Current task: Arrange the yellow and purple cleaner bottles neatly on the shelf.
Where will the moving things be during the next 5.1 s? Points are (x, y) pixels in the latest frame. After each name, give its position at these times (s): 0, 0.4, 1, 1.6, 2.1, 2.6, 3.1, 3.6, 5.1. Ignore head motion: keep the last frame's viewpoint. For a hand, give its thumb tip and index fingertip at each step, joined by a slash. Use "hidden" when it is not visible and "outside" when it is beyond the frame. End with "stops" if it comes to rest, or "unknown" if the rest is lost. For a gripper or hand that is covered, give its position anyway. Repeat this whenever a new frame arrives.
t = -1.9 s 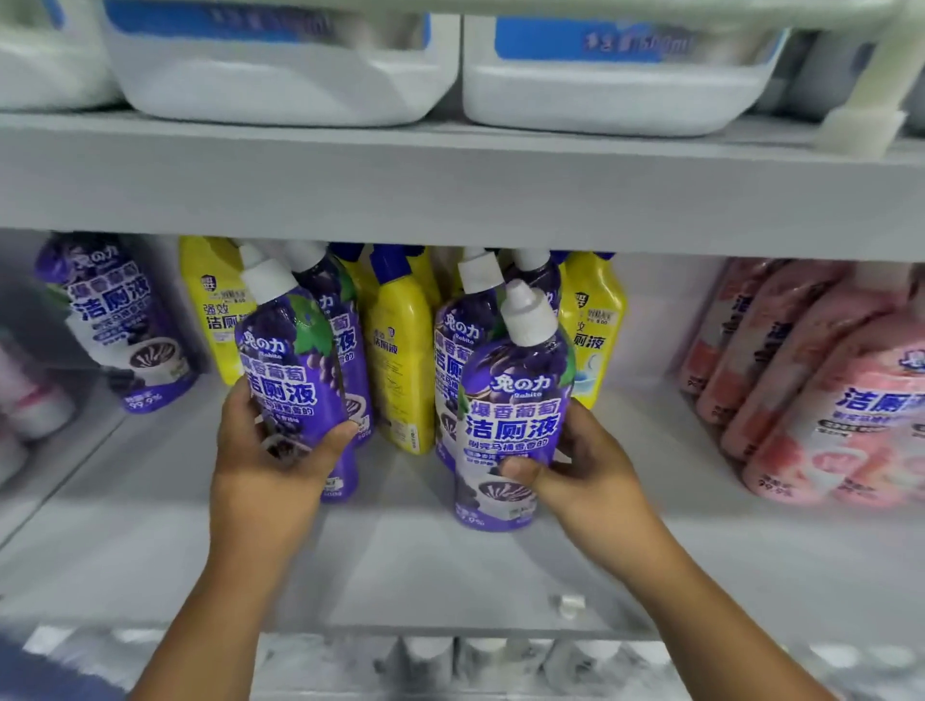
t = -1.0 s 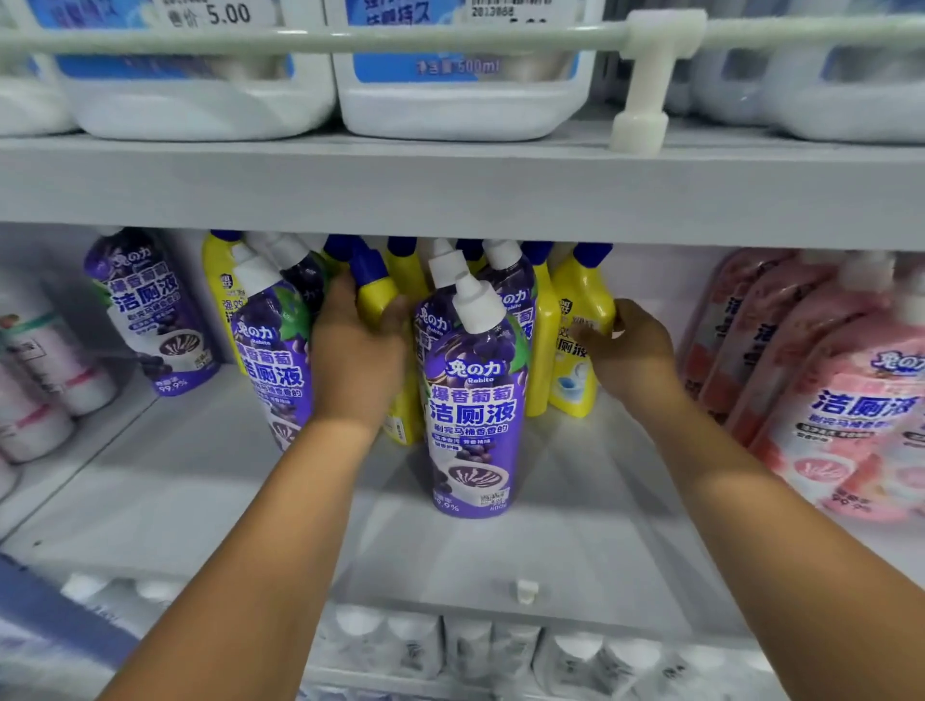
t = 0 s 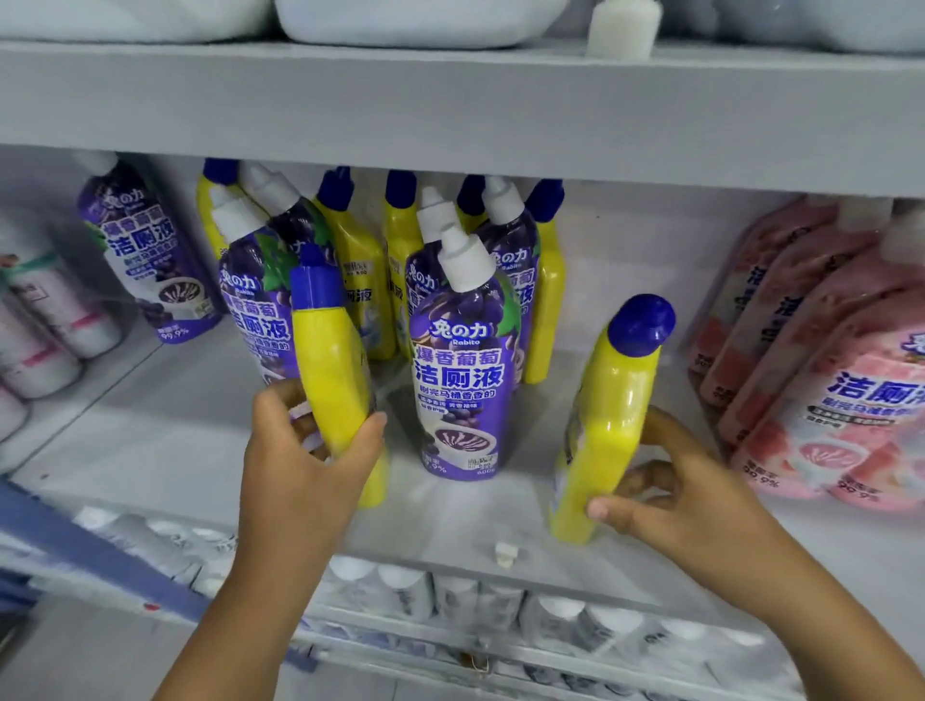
purple cleaner bottle with white cap: (462, 364) (462, 364) (462, 364) (462, 364) (462, 364) (488, 375) (681, 339) (675, 334) (675, 334)
purple cleaner bottle with white cap: (429, 275) (429, 275) (429, 275) (429, 275) (429, 275) (429, 275) (397, 310) (382, 313) (382, 313)
purple cleaner bottle with white cap: (512, 267) (512, 267) (512, 267) (512, 267) (512, 267) (512, 267) (512, 267) (499, 304) (725, 400)
yellow cleaner bottle with blue cap: (337, 383) (363, 390) (92, 376) (94, 311) (89, 317) stops
yellow cleaner bottle with blue cap: (604, 426) (578, 425) (233, 442) (190, 328) (183, 321) stops
yellow cleaner bottle with blue cap: (545, 286) (545, 286) (545, 286) (545, 286) (545, 286) (545, 286) (545, 286) (545, 286) (480, 382)
yellow cleaner bottle with blue cap: (471, 205) (471, 205) (471, 205) (471, 205) (471, 205) (471, 205) (471, 205) (471, 205) (538, 280)
left hand: (382, 417)/(323, 386) (394, 443)/(365, 415) (115, 424)/(89, 410) (113, 345)/(94, 336) (146, 414)/(153, 389) (427, 332)/(401, 282) (452, 328)/(361, 262) (507, 322)/(477, 275) (532, 445)/(466, 379)
right hand: (586, 518)/(596, 417) (595, 482)/(566, 417) (182, 562)/(245, 442) (156, 370)/(212, 338) (393, 426)/(385, 417) (486, 417)/(510, 372) (662, 360)/(691, 338) (547, 316)/(573, 282) (519, 300)/(542, 289)

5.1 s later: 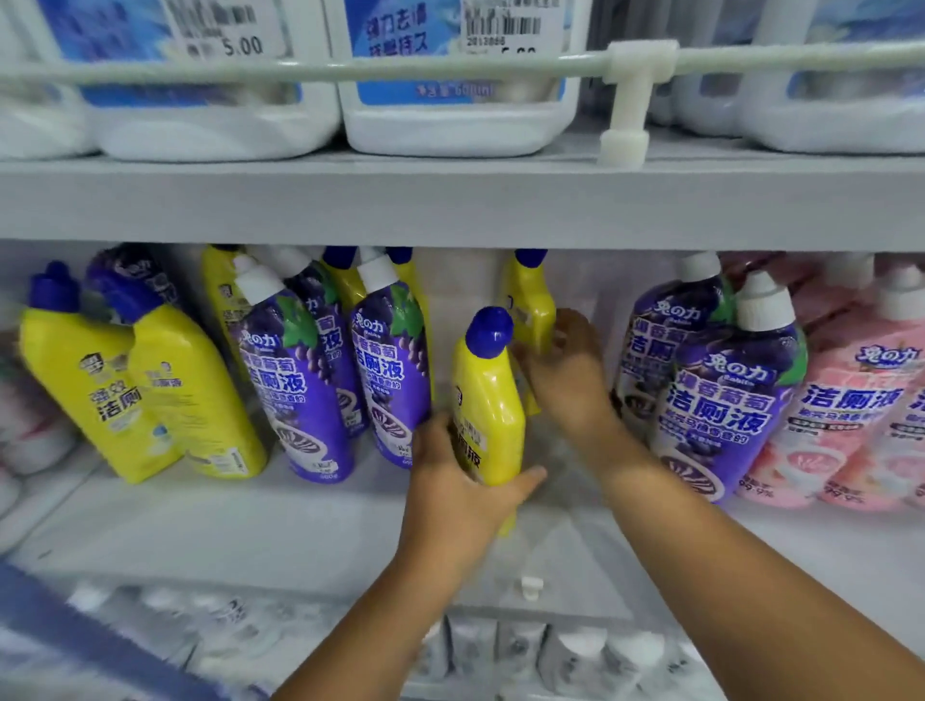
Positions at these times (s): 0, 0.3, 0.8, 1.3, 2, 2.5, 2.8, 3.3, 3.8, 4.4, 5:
purple cleaner bottle with white cap: (292, 379) (292, 379) (292, 379) (292, 379) (292, 379) (292, 379) (292, 379) (292, 379) (292, 379) (292, 379) (466, 375)
purple cleaner bottle with white cap: (392, 361) (392, 361) (392, 361) (392, 361) (392, 361) (442, 368) (474, 348) (499, 315) (500, 317) (475, 298) (475, 298)
purple cleaner bottle with white cap: (723, 405) (723, 405) (723, 405) (723, 405) (723, 405) (659, 400) (567, 360) (569, 321) (567, 320) (519, 305) (519, 305)
purple cleaner bottle with white cap: (327, 332) (327, 332) (327, 332) (327, 332) (327, 332) (327, 332) (327, 332) (327, 332) (327, 332) (327, 332) (304, 338)
yellow cleaner bottle with blue cap: (487, 419) (351, 459) (52, 436) (30, 413) (79, 431) (118, 444) (143, 453) stops
yellow cleaner bottle with blue cap: (529, 321) (527, 349) (266, 431) (206, 418) (201, 425) stops
left hand: (544, 475)/(473, 418) (431, 499)/(372, 463) (153, 448)/(58, 451) (111, 440)/(39, 441) (408, 420)/(350, 365) (476, 415)/(423, 368) (502, 383)/(457, 346) (485, 360)/(477, 338) (481, 354)/(476, 335) (310, 447)/(301, 422) (328, 373)/(268, 357)
right hand: (515, 341)/(535, 329) (509, 360)/(524, 353) (248, 472)/(258, 427) (198, 460)/(224, 428) (708, 472)/(767, 437) (640, 466)/(660, 424) (554, 408)/(575, 379) (562, 355)/(587, 320) (572, 356)/(581, 333) (352, 392)/(358, 365) (462, 394)/(472, 353)

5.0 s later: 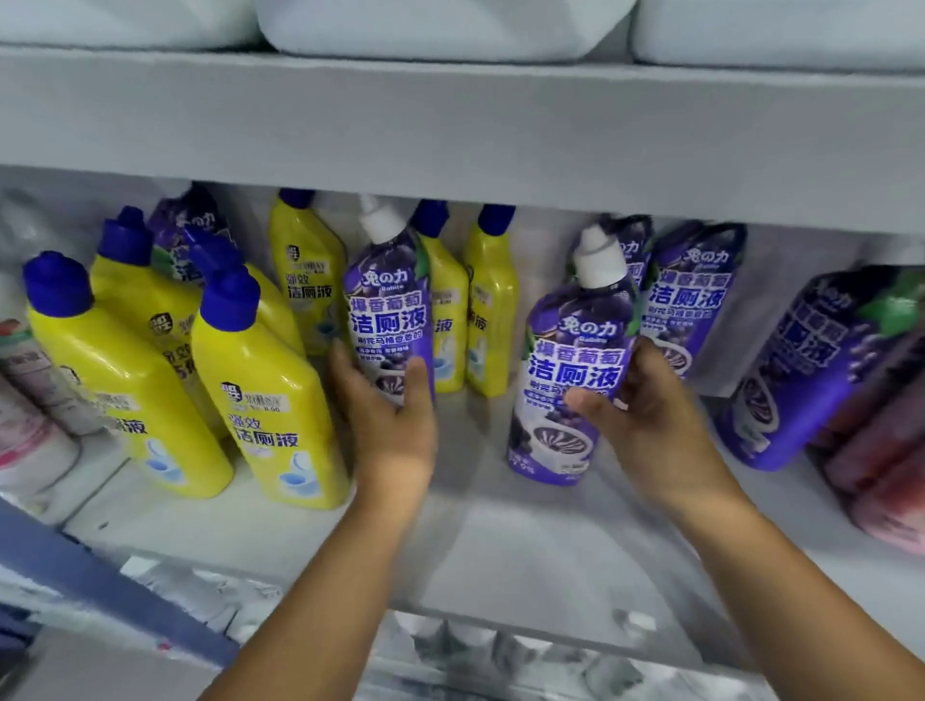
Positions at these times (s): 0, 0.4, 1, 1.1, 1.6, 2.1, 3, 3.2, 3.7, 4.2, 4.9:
purple cleaner bottle with white cap: (572, 373) (700, 370) (694, 339) stops
purple cleaner bottle with white cap: (390, 315) (460, 342) (595, 324) (595, 322) (606, 330) (618, 311) stops
purple cleaner bottle with white cap: (185, 231) (185, 231) (185, 231) (185, 231) (185, 231) (185, 231) (185, 231) (185, 231) (185, 231) (185, 231) (164, 334)
yellow cleaner bottle with blue cap: (152, 311) (152, 311) (152, 311) (152, 311) (152, 311) (152, 311) (152, 311) (152, 311) (188, 331) (258, 331) (265, 339)
yellow cleaner bottle with blue cap: (127, 383) (127, 383) (127, 383) (127, 383) (127, 383) (127, 383) (208, 384) (250, 374) (270, 373) (418, 368) (415, 365)
yellow cleaner bottle with blue cap: (269, 397) (269, 397) (269, 397) (269, 397) (269, 397) (269, 397) (398, 352) (391, 332) (374, 263) stops
left hand: (414, 356)/(344, 331) (474, 362)/(448, 350) (591, 364)/(582, 325) (590, 363)/(584, 325) (600, 367)/(589, 332) (254, 436)/(251, 421) (242, 415)/(190, 353) (282, 411)/(230, 340) (209, 350)/(184, 335) (265, 348)/(254, 344) (185, 342)/(148, 328)
right hand: (568, 395)/(583, 349) (709, 386)/(741, 343) (703, 344)/(719, 306) (705, 344)/(727, 303) (705, 343)/(731, 307) (476, 424)/(468, 404) (384, 373)/(405, 354) (378, 354)/(403, 331) (240, 415)/(289, 368) (403, 397)/(425, 376) (402, 397)/(419, 372)

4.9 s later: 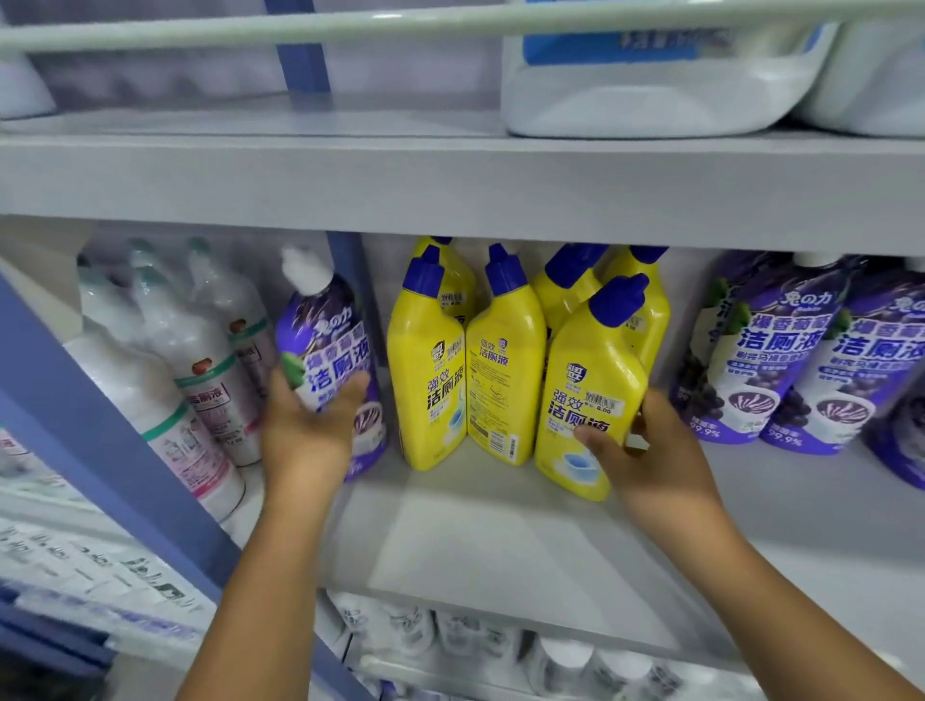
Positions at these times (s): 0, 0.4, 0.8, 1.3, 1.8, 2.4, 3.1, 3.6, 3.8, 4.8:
purple cleaner bottle with white cap: (905, 426) (905, 426) (905, 426) outside outside outside (862, 374) (872, 374) (873, 376) (922, 372)
purple cleaner bottle with white cap: (330, 369) (541, 463) (806, 438) (784, 415) (777, 391) (771, 372) (762, 364) (765, 366) (766, 366) (803, 356)
left hand: (358, 376)/(324, 364) (616, 529)/(550, 452) (877, 489)/(819, 422) (821, 445)/(802, 408) (816, 427)/(785, 377) (783, 418)/(773, 376) (716, 284)/(736, 290) (703, 296)/(758, 315) (702, 300)/(756, 320) (451, 389)/(428, 369)
right hand: (574, 426)/(594, 400) (623, 435)/(644, 408) outside outside (921, 454)/(917, 399) (896, 427)/(905, 382) outside/(911, 321) outside/(875, 326) outside/(866, 323) (584, 434)/(603, 408)

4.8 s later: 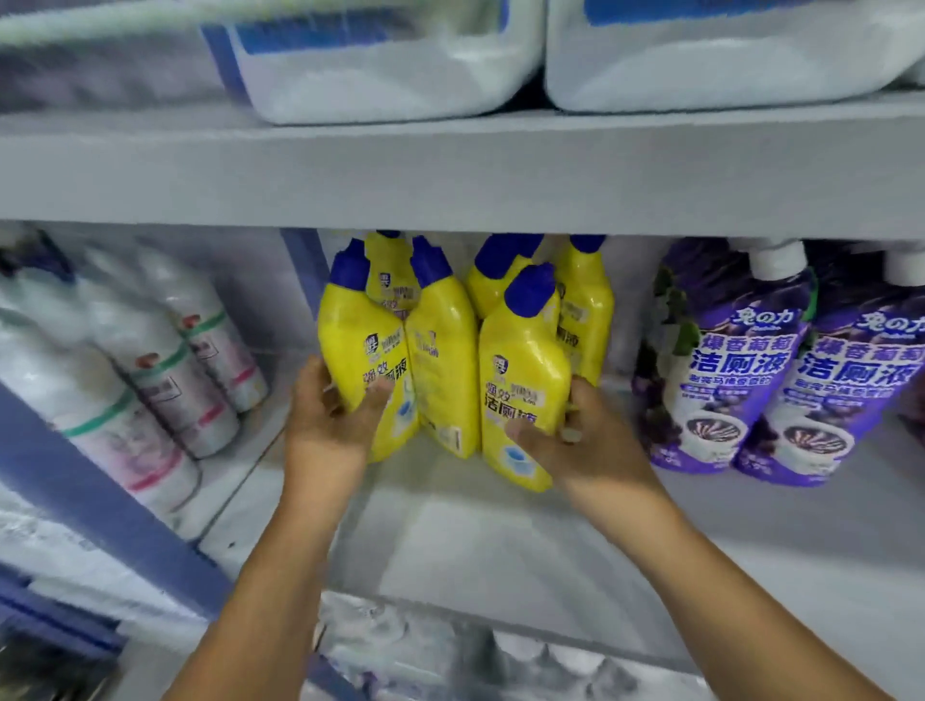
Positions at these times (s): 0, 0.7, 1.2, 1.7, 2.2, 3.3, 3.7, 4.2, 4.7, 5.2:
yellow cleaner bottle with blue cap: (364, 354) (274, 335) stops
yellow cleaner bottle with blue cap: (523, 383) (432, 371) (523, 408) (647, 433) (664, 418) (753, 442) (752, 442) (758, 440) (751, 445) (750, 447)
yellow cleaner bottle with blue cap: (491, 282) (491, 282) (491, 282) (471, 353) (341, 379) (348, 383) stops
yellow cleaner bottle with blue cap: (529, 313) (529, 313) (529, 313) (529, 313) (529, 313) (529, 313) (529, 313) (529, 313) (512, 311) (508, 310)
left hand: (387, 380)/(362, 361) (328, 366)/(310, 344) (450, 374)/(444, 343) (532, 373)/(455, 303) (414, 407)/(322, 351) (603, 351)/(559, 312) (621, 369)/(544, 332) (502, 403)/(477, 384) (502, 347)/(492, 333) (498, 345)/(491, 331)
right hand: (512, 424)/(528, 398) (426, 410)/(439, 377) (520, 457)/(529, 417) (635, 482)/(650, 442) (653, 466)/(667, 430) (734, 486)/(750, 453) (736, 489)/(750, 453) (739, 491)/(755, 454) (734, 494)/(745, 454) (738, 496)/(745, 464)

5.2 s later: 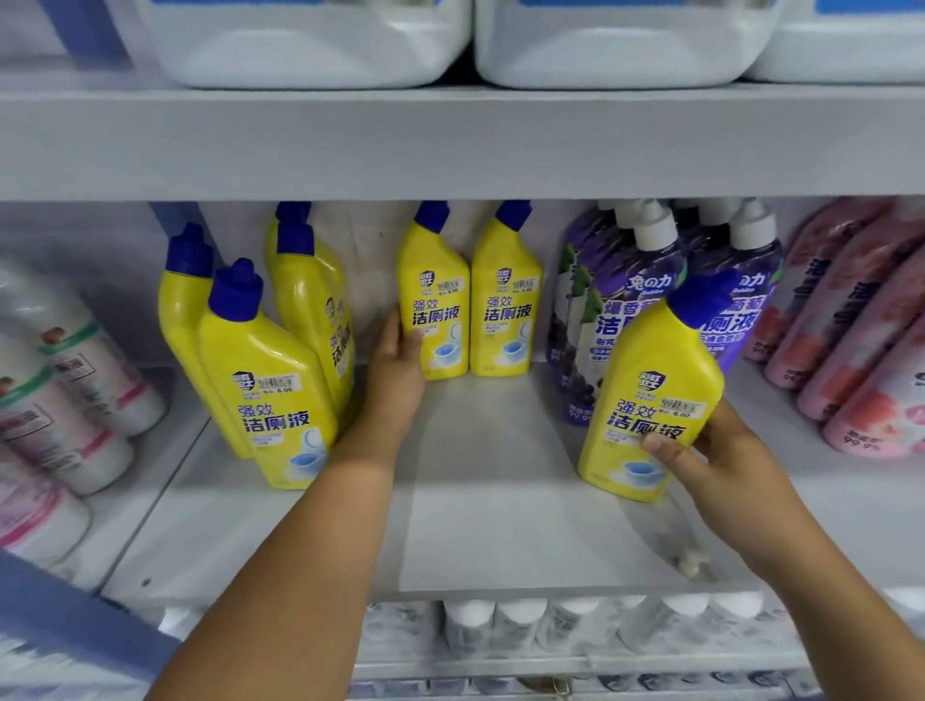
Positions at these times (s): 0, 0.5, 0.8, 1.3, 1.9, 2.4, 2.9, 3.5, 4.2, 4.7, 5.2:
yellow cleaner bottle with blue cap: (188, 318) (188, 318) (188, 318) (188, 318) (188, 318) (188, 318) (188, 318) (213, 354) (432, 352) (432, 334) (438, 331)
yellow cleaner bottle with blue cap: (314, 318) (314, 318) (314, 318) (314, 318) (314, 318) (314, 318) (314, 318) (334, 347) (533, 355) (522, 337) (520, 332)
yellow cleaner bottle with blue cap: (652, 393) (548, 399) (481, 344) (503, 333) (506, 312) (507, 312) (486, 286) stops
yellow cleaner bottle with blue cap: (269, 383) (273, 383) (368, 374) (411, 333) (426, 312) (435, 311) (434, 280) stops
yellow cleaner bottle with blue cap: (432, 295) (412, 243) stops
left hand: (423, 332)/(414, 319) (303, 437)/(273, 411) (368, 433)/(353, 397) (414, 379)/(406, 359) (421, 355)/(409, 333) (417, 360)/(413, 337) (214, 393)/(192, 384) (256, 399)/(238, 373) (437, 402)/(413, 364) (427, 385)/(410, 353) (337, 307)/(282, 300)
right hand: (646, 436)/(649, 409) (554, 447)/(560, 402) (488, 385)/(495, 353) (511, 371)/(536, 343) (532, 356)/(541, 334) (533, 352)/(529, 333) (406, 376)/(411, 357) (287, 395)/(362, 328) (487, 423)/(550, 367) (499, 413)/(532, 385) (490, 400)/(530, 362)

